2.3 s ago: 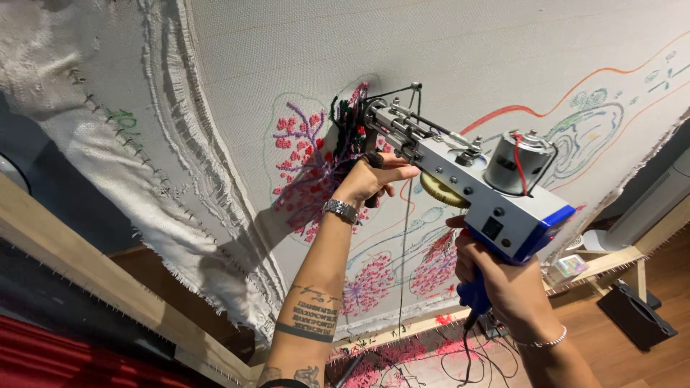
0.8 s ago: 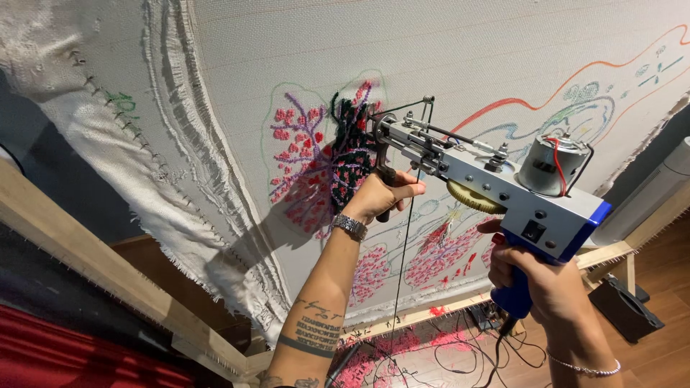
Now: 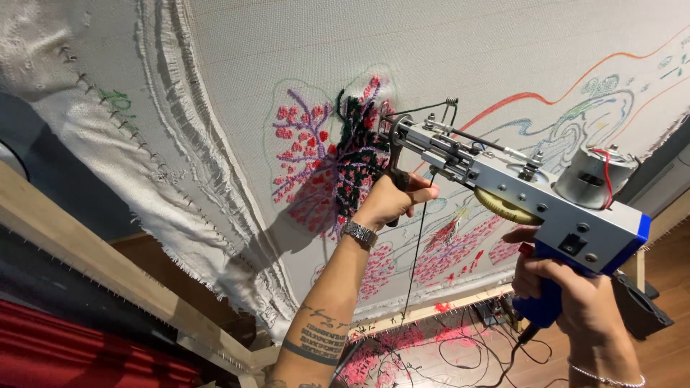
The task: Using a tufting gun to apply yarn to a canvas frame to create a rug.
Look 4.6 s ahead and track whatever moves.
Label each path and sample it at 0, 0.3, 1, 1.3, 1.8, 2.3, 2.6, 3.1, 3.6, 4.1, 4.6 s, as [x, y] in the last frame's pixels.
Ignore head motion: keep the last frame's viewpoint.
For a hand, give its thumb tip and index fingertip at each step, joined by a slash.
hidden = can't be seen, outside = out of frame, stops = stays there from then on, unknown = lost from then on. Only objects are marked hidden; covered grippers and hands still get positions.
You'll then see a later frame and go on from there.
silver and blue tufting gun: [534, 199] [530, 196] [499, 186] [469, 196] [485, 204] [480, 215] [498, 217] [518, 219] [493, 196] [464, 188] [461, 185]
left hand: [436, 193]/[430, 191] [434, 188]/[427, 186] [422, 177]/[419, 177] [412, 173]/[406, 179] [415, 176]/[412, 182] [417, 182]/[413, 187] [423, 183]/[417, 188] [427, 187]/[421, 193] [417, 176]/[411, 184] [411, 166]/[402, 166] [401, 157]/[403, 151]
right hand: [534, 263]/[532, 252] [529, 261]/[530, 256] [497, 247]/[490, 237] [459, 249]/[456, 231] [475, 261]/[469, 242] [469, 274]/[464, 258] [487, 274]/[482, 257] [510, 274]/[502, 251] [487, 254]/[482, 236] [455, 243]/[450, 230] [454, 236]/[450, 225]

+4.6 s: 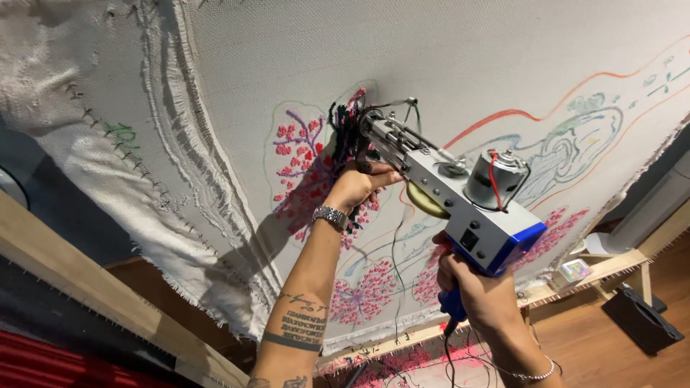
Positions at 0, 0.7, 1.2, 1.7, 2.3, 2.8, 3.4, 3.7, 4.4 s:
silver and blue tufting gun: [455, 203] [453, 206] [466, 209] [513, 206] [523, 214] [502, 209] [462, 204] stops
left hand: [396, 176]/[399, 170] [395, 175]/[394, 169] [399, 171]/[394, 167] [420, 185]/[430, 179] [426, 208]/[427, 209] [417, 208]/[417, 208] [407, 191]/[407, 190] [404, 184]/[398, 182] [400, 176]/[397, 174]
right hand: [448, 255]/[443, 244] [445, 260]/[442, 249] [455, 260]/[449, 243] [505, 269]/[498, 235] [523, 283]/[508, 251] [506, 274]/[508, 257] [456, 265]/[455, 246] [457, 264]/[466, 259] [457, 264]/[455, 246]

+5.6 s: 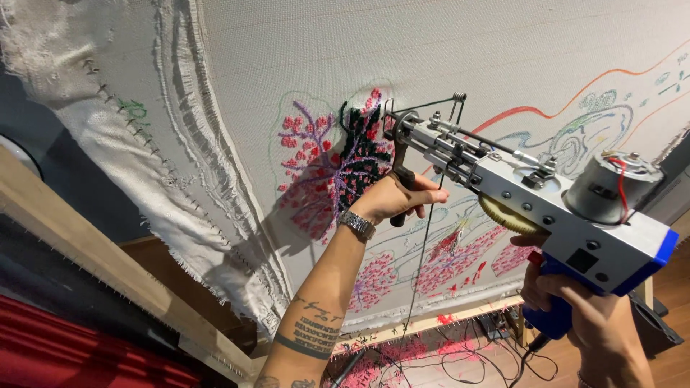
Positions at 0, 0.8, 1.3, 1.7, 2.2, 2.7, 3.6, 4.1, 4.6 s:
silver and blue tufting gun: [544, 210] [509, 197] [484, 196] [492, 198] [497, 195] [537, 203] [535, 210] [495, 197] [485, 200]
left hand: [443, 197]/[444, 197] [432, 188]/[431, 185] [425, 175]/[422, 176] [424, 169]/[423, 167] [427, 162]/[427, 161] [441, 174]/[448, 170] [445, 204]/[445, 197] [429, 180]/[426, 178] [423, 174]/[420, 175]
right hand: [544, 286]/[521, 247] [509, 261]/[508, 247] [481, 255]/[485, 246] [481, 255]/[480, 242] [489, 249]/[484, 233] [528, 269]/[528, 237] [533, 278]/[525, 253] [492, 255]/[487, 240] [484, 254]/[484, 247]

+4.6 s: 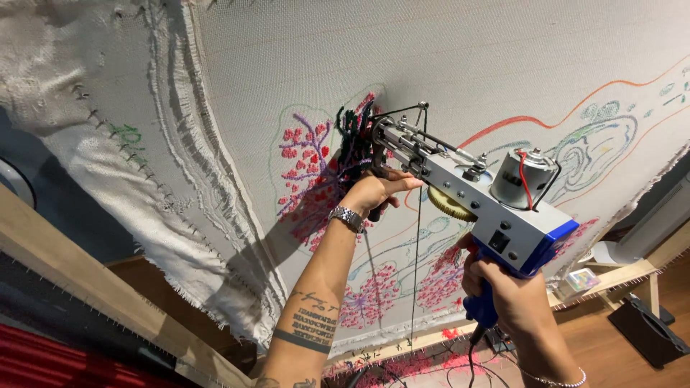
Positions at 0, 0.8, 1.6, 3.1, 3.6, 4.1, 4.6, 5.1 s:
silver and blue tufting gun: [480, 207] [490, 200] [514, 204] [499, 221] [473, 220] [488, 220] [529, 227] [541, 231]
left hand: [418, 183]/[415, 184] [419, 171]/[421, 170] [433, 183]/[438, 177] [428, 209]/[429, 208] [419, 198]/[416, 202] [422, 196]/[424, 197] [448, 212]/[445, 214] [454, 210]/[456, 214]
right hand: [480, 262]/[480, 254] [486, 258]/[482, 247] [507, 268]/[500, 241] [501, 280]/[497, 259] [473, 277]/[471, 264] [483, 280]/[474, 261] [528, 296]/[512, 269] [546, 303]/[535, 278]

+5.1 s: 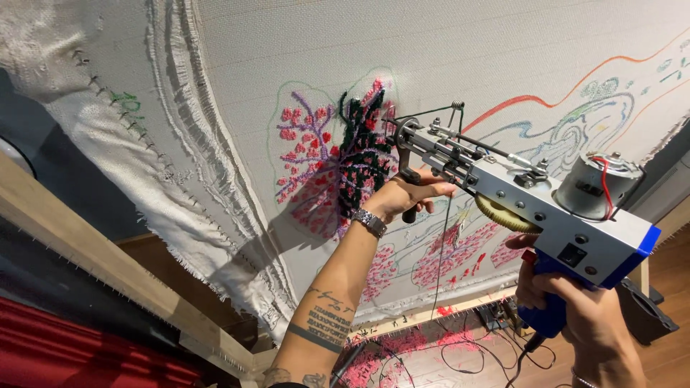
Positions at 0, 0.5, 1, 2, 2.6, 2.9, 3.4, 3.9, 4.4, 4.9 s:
silver and blue tufting gun: [539, 209] [525, 201] [509, 190] [528, 195] [570, 244] [424, 212] [387, 207] [437, 225] [449, 236] [506, 234]
dark green yarn strand: [441, 253] [441, 253] [441, 253] [441, 253] [470, 255] [576, 351] outside [427, 265] stops
left hand: [452, 188]/[453, 192] [442, 190]/[443, 189] [438, 181]/[438, 181] [442, 182]/[443, 183] [456, 205]/[453, 206] [365, 211]/[358, 214] [354, 202]/[357, 206] [403, 211]/[402, 211] [407, 223]/[408, 225] [423, 218]/[418, 223]
right hand: [540, 279]/[530, 256] [522, 270]/[508, 245] [509, 255]/[508, 238] [537, 258]/[527, 241] [455, 284]/[456, 283] outside outside unknown

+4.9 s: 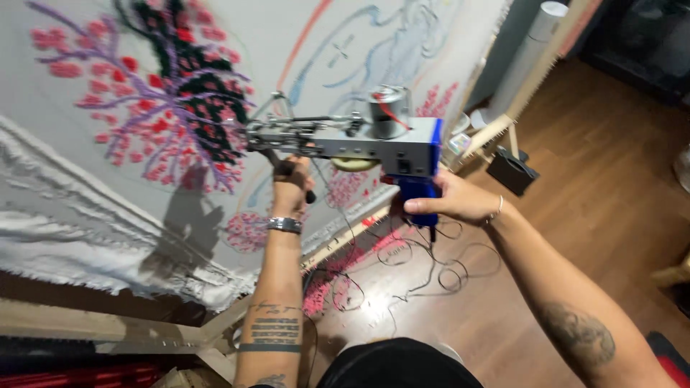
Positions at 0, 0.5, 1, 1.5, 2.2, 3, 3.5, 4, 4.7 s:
silver and blue tufting gun: [372, 149] [382, 124] [372, 123] [368, 122] [374, 123] [333, 124] [326, 133] [356, 130] [371, 128]
left hand: [303, 157]/[299, 164] [310, 140]/[306, 145] [295, 116]/[299, 124] [291, 118]/[297, 122] [291, 119]/[292, 114] [274, 112]/[278, 118] [266, 113]/[266, 118] [275, 129]/[281, 125] [290, 135]/[299, 135]
right hand: [410, 206]/[392, 176] [383, 169]/[377, 163] [363, 173]/[362, 161] [363, 176]/[358, 161] [369, 174]/[364, 164] [323, 175]/[325, 167] [313, 181]/[314, 173] [359, 187]/[358, 173] [375, 185]/[367, 172]

